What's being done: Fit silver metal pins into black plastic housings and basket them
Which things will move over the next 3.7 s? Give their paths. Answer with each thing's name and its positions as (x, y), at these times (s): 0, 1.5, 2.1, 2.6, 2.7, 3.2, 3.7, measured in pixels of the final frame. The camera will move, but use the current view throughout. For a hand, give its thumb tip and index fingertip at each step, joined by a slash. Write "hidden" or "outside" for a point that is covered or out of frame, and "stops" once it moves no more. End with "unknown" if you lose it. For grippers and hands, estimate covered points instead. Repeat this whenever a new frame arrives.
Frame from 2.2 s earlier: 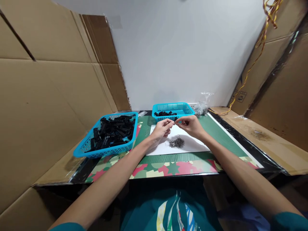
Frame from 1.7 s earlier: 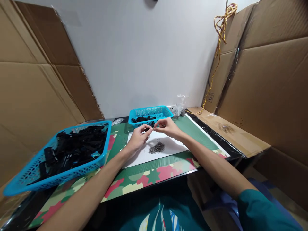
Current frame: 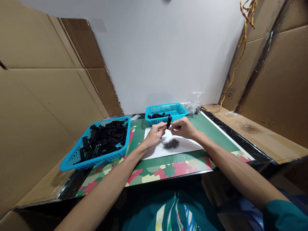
black plastic housing: (169, 122) (170, 131) (170, 135) (170, 133) (170, 133) (169, 133) (156, 109)
left hand: (170, 126)/(168, 132) (168, 133)/(169, 132) (169, 137)/(170, 136) (169, 135)/(170, 136) (169, 135)/(170, 137) (170, 137)/(171, 138) (158, 110)/(158, 108)
right hand: (172, 130)/(170, 132) (171, 122)/(170, 124) (166, 125)/(171, 129) (166, 125)/(171, 128) (167, 125)/(171, 128) (167, 128)/(171, 130) (183, 112)/(179, 115)

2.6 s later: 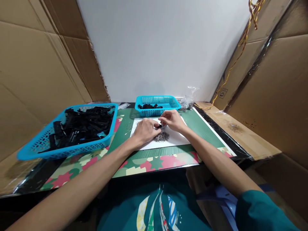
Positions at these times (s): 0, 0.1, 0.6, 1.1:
black plastic housing: (159, 126) (160, 126) (159, 127) (147, 99)
left hand: (158, 129)/(159, 130) (159, 129)/(159, 131) (160, 131)/(160, 132) (150, 101)/(150, 99)
right hand: (157, 118)/(161, 121) (157, 118)/(162, 121) (157, 120)/(161, 124) (177, 105)/(172, 108)

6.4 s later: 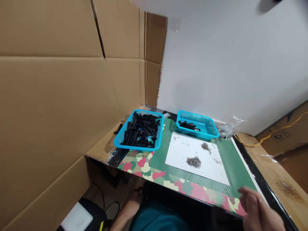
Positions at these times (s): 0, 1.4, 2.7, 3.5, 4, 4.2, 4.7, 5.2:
black plastic housing: hidden hidden hidden (173, 123) (189, 132) (193, 135) (191, 138) (194, 138)
left hand: (145, 193)/(145, 197) (148, 124)/(149, 124) (149, 134)/(150, 135) (179, 123)/(173, 123) (193, 136)/(191, 131) (194, 137)/(194, 134) (194, 140)/(196, 139) (197, 140)/(195, 141)
right hand: (244, 184)/(235, 183) (184, 154)/(183, 154) (196, 141)/(197, 143) (197, 138)/(196, 140) (201, 138)/(200, 139) (200, 139)/(200, 140) (199, 141)/(201, 137) (198, 142)/(200, 140)

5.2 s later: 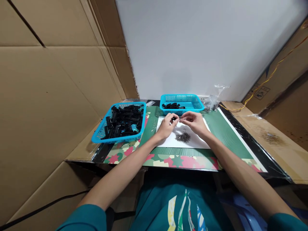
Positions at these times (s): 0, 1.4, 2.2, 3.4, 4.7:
black plastic housing: (176, 119) (181, 113) (180, 115) (180, 118) (180, 126)
left hand: (180, 120)/(179, 121) (183, 120)/(181, 114) (182, 122)/(179, 114) (183, 121)/(181, 115) (181, 129)/(183, 129)

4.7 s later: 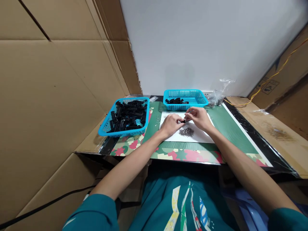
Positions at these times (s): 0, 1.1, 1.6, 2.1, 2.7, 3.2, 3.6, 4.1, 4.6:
black plastic housing: (182, 121) (185, 116) (169, 109) (172, 110) (176, 113) stops
left hand: (184, 124)/(185, 123) (182, 116)/(181, 116) (172, 108)/(173, 107) unknown
right hand: (183, 113)/(186, 116) (192, 105)/(191, 108) (191, 109)/(193, 113) (195, 112)/(194, 113) (192, 116)/(191, 116) (190, 116)/(189, 116) (190, 116)/(189, 116) (183, 111)/(185, 114) (182, 112)/(182, 114)

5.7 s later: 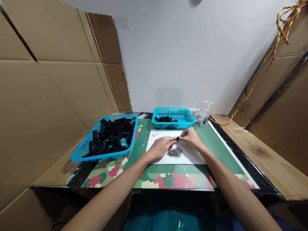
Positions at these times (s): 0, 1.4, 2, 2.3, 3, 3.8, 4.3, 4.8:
black plastic housing: (177, 139) (175, 139) (174, 139) (174, 139) (169, 134) (167, 129) (154, 112) hidden
left hand: (176, 141)/(179, 140) (174, 141)/(176, 143) (173, 142)/(174, 146) (173, 142)/(172, 148) (171, 136)/(173, 133) (167, 130)/(167, 130) (158, 113)/(156, 115) (159, 112)/(155, 116)
right hand: (180, 138)/(181, 140) (177, 129)/(179, 134) (175, 130)/(178, 135) (176, 132)/(179, 136) (179, 124)/(178, 129) (173, 125)/(174, 130) (175, 137)/(170, 136) (179, 135)/(177, 134)

